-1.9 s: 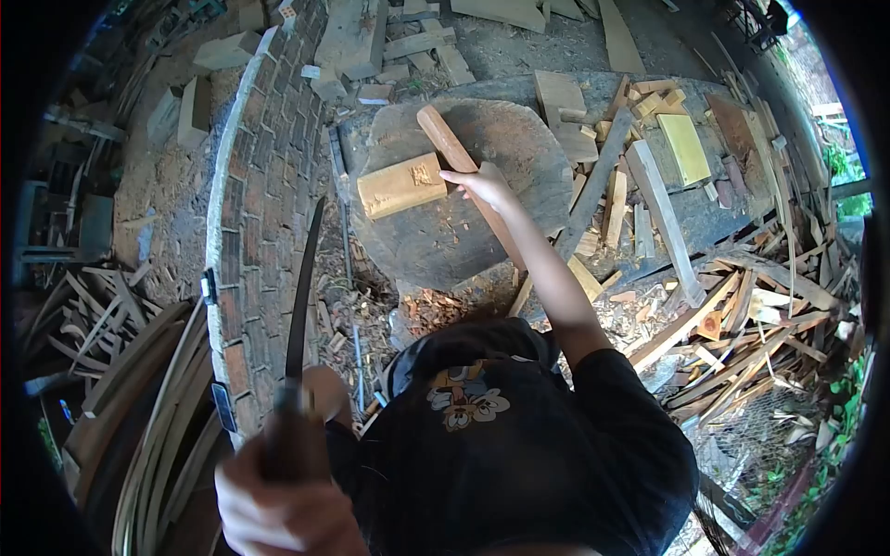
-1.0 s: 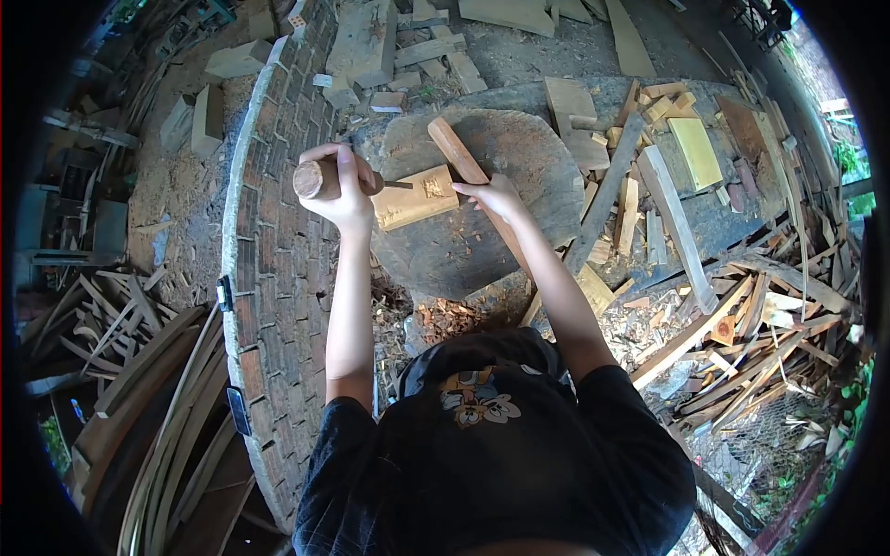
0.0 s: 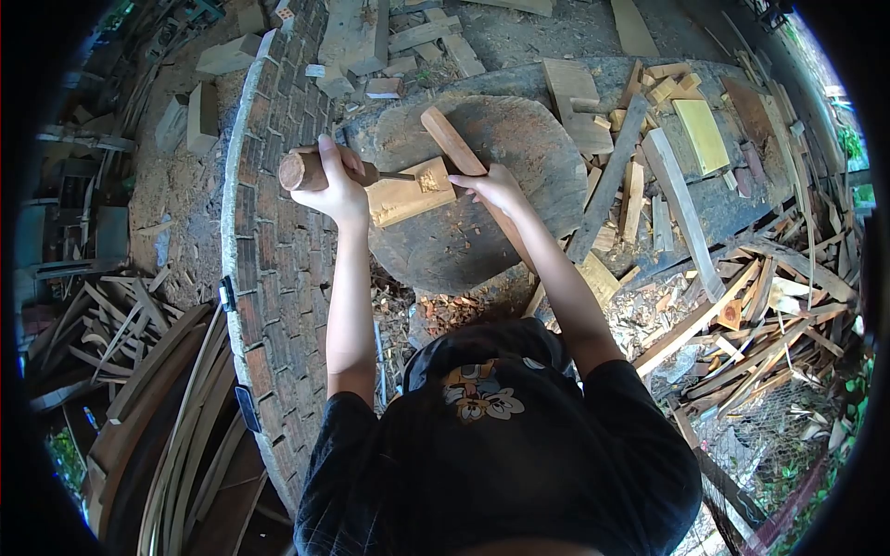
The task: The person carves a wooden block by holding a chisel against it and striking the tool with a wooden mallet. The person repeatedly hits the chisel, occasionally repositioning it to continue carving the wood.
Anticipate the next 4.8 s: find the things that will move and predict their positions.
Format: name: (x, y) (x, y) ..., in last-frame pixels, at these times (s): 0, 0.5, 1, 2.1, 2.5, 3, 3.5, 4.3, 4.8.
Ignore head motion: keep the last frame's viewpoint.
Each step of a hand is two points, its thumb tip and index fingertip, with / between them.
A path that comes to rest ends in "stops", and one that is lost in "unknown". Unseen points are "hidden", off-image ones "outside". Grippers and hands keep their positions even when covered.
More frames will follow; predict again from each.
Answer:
long wooden bar mallet: (481, 183) (481, 184) (523, 99) outside outside (405, 67) (424, 56) (504, 20) outside
left hand: (325, 136)/(326, 151) (328, 131)/(338, 153) (328, 119)/(332, 132) (338, 132)/(323, 125) (349, 127)/(336, 126) (332, 127)/(324, 129) (358, 114)/(338, 107) (349, 114)/(341, 117) (356, 112)/(348, 112)
right hand: (450, 180)/(464, 183) (449, 180)/(465, 183) (500, 95)/(512, 70) outside outside (437, 32)/(385, 9) (422, 40)/(358, 34) outside outside

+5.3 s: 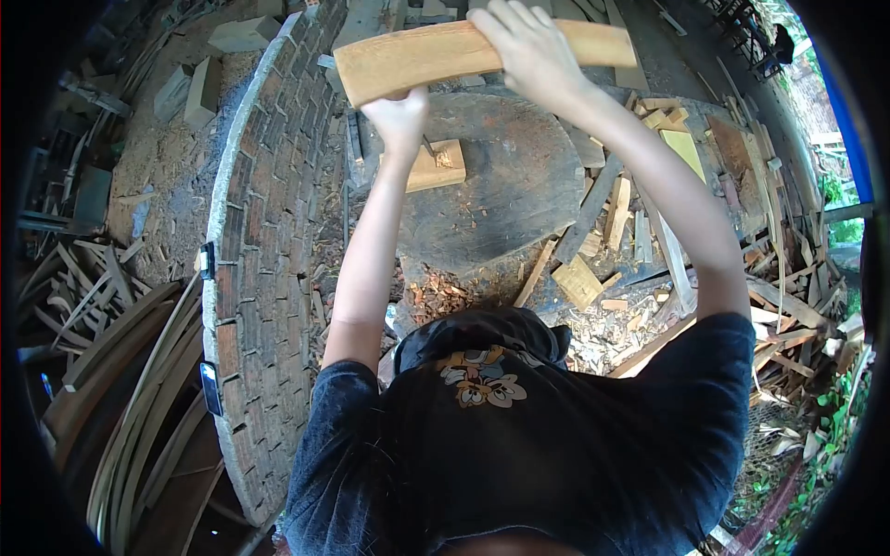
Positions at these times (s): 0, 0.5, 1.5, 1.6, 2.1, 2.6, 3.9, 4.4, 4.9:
wooden-handled chisel: (417, 132) (365, 138) (378, 132) (382, 133) (392, 131) (391, 132) (402, 128) (391, 133) (409, 124)
long wooden bar mallet: (487, 47) (487, 156) (490, 173) (491, 174) (491, 173) (492, 173) (479, 51) (470, 41) outside
left hand: (413, 71)/(399, 68) (332, 107)/(340, 119) (338, 91)/(340, 110) (347, 90)/(350, 111) (358, 88)/(359, 109) (357, 89)/(359, 110) (395, 75)/(390, 74) (393, 90)/(382, 88) (417, 91)/(404, 89)
right hand: (513, 33)/outside (460, 159)/(486, 134) (461, 166)/(479, 169) (461, 166)/(477, 169) (463, 164)/(479, 175) (463, 163)/(481, 177) (486, 43)/(426, 18) (478, 35)/(430, 14) outside

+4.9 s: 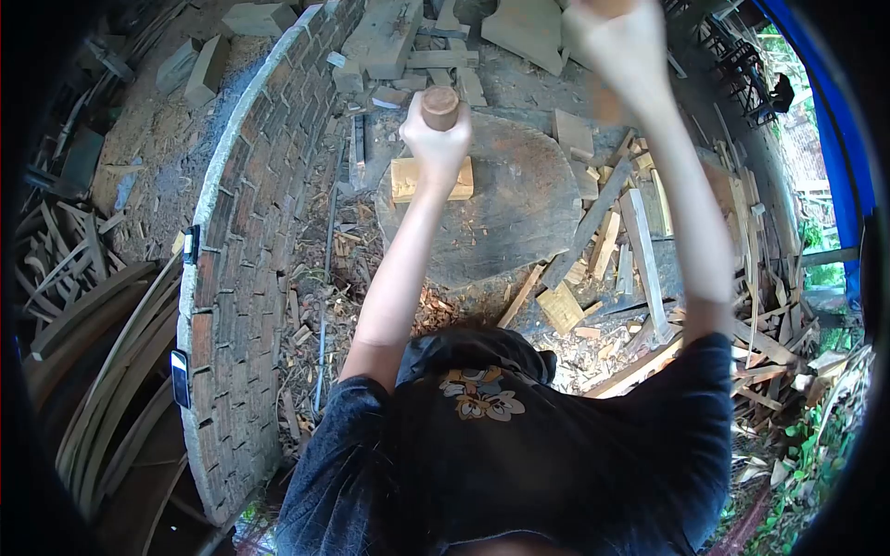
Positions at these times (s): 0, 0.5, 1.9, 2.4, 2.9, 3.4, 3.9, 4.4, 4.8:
wooden-handled chisel: (442, 131) (445, 129) (445, 115) (414, 127) (393, 153) (418, 141) (429, 141) (541, 172) (614, 261)
long wooden bar mallet: (609, 28) (540, 76) (639, 33) (532, 175) (505, 213) stops
left hand: (457, 100)/(444, 96) (460, 88)/(451, 82) (462, 88)/(453, 82) (406, 87)/(409, 97) (348, 117)/(352, 127) (384, 96)/(386, 114) (402, 97)/(401, 114) (559, 297)/(559, 272) (631, 445)/(650, 473)
right hand: (584, 2)/outside (559, 75)/(542, 40) (608, 24)/outside (522, 172)/(536, 148) (487, 204)/(510, 195) stops

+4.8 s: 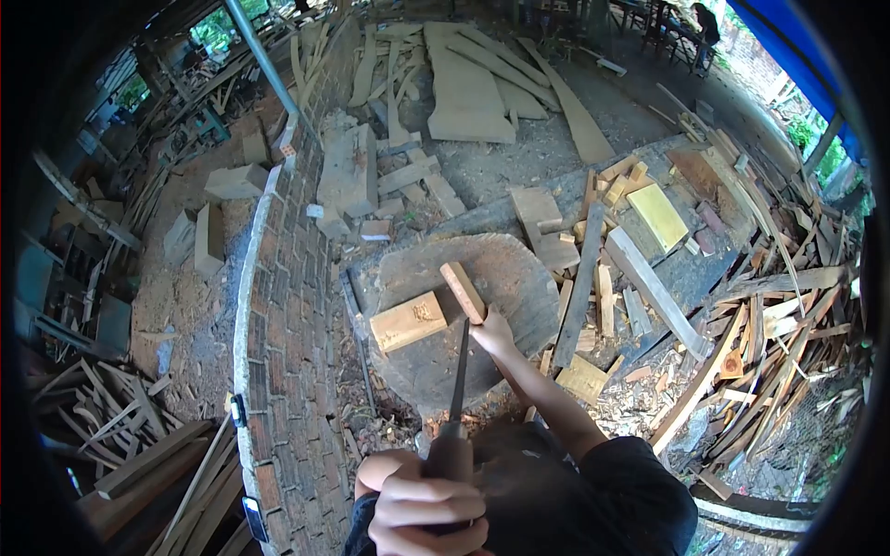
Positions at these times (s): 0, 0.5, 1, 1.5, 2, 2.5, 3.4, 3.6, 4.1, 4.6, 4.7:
wooden-handled chisel: (452, 435) (446, 452) (364, 360) (380, 323) (380, 319) (378, 318) (376, 317) (376, 317) (375, 315) (357, 322) (359, 321)
long wooden bar mallet: (488, 331) (491, 329) (489, 329) (489, 330) (489, 330) (489, 329) (488, 328) (489, 329) (502, 259) (469, 265) (458, 272)
left hand: outside outside (353, 345)/(329, 329) (359, 299)/(357, 313) (355, 292)/(353, 306) (349, 290)/(349, 305) (344, 286)/(349, 302) (344, 287)/(348, 301) (358, 283)/(363, 294) (338, 292)/(343, 306) (337, 287)/(343, 302)
right hand: (468, 325)/(483, 311) (466, 326)/(485, 308) (467, 325)/(484, 311) (466, 326)/(483, 313) (467, 325)/(483, 311) (467, 325)/(483, 311) (466, 325)/(483, 311) (466, 325)/(483, 313) (471, 265)/(487, 248) (454, 293)/(470, 285) (446, 298)/(467, 287)

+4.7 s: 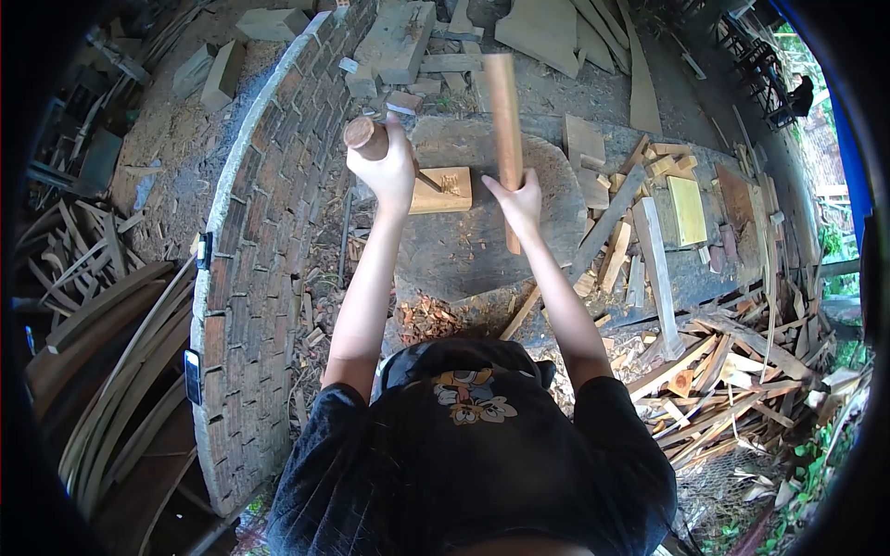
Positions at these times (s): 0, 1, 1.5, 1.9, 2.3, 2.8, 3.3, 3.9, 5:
wooden-handled chisel: (398, 161) (417, 150) (415, 150) (432, 146) (421, 156) (417, 154) (424, 146) (433, 144) (383, 171)
long wooden bar mallet: (509, 158) (493, 164) (700, 82) (706, 52) (705, 90) (526, 66) (579, 48) (690, 71) (478, 195)
left hand: (387, 115)/(388, 134) (421, 111)/(413, 116) (423, 111)/(414, 109) (449, 115)/(435, 108) (428, 115)/(422, 114) (420, 110)/(414, 110) (435, 108)/(427, 108) (448, 111)/(437, 104) (357, 129)/(357, 142)
right hand: (487, 178)/(510, 177) (485, 168)/(493, 168) (724, 64)/(703, 39) (675, 33)/(699, 18) (602, 67)/(645, 35) (570, 87)/(593, 41) (623, 64)/(625, 25) (669, 38)/(697, 40) (448, 205)/(464, 196)

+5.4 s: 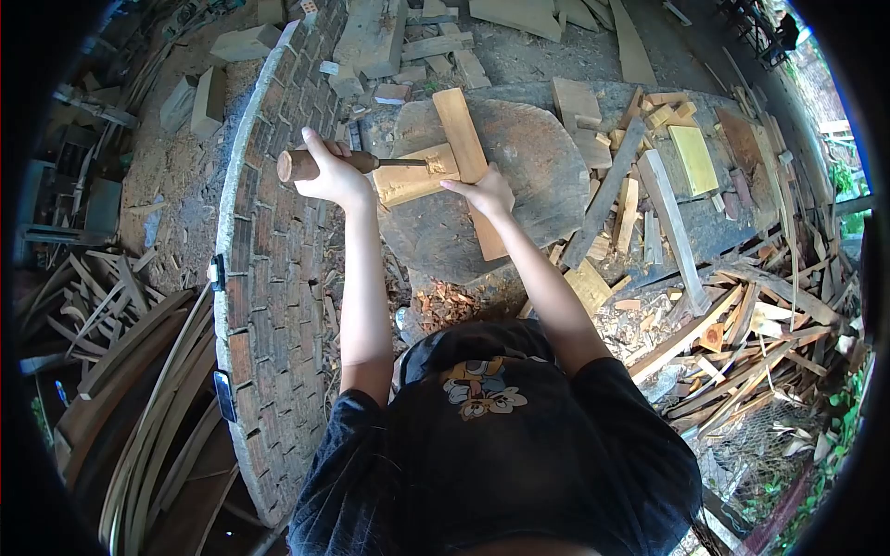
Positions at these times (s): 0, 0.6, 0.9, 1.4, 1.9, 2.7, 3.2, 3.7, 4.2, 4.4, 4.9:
wooden-handled chisel: (357, 163) (371, 162) (371, 162) (371, 160) (375, 155) (374, 139) (375, 142) (377, 139) (384, 143) stops
long wooden bar mallet: (473, 172) (474, 173) (473, 173) (474, 173) (475, 174) (449, 44) (575, 3) (511, 32) (456, 48) (507, 39) (518, 65)
left hand: (303, 133)/(313, 146) (334, 127)/(342, 143) (334, 126)/(339, 141) (338, 122)/(342, 136) (347, 118)/(351, 126) (371, 101)/(366, 99) (369, 103)/(367, 104) (367, 100)/(372, 107) stops
right hand: (441, 188)/(480, 175) (443, 187)/(481, 175) (442, 187)/(479, 175) (443, 185)/(479, 174) (446, 184)/(470, 171) (483, 45)/(457, 11) outside outside (496, 41)/(462, 8) outside (479, 30)/outside

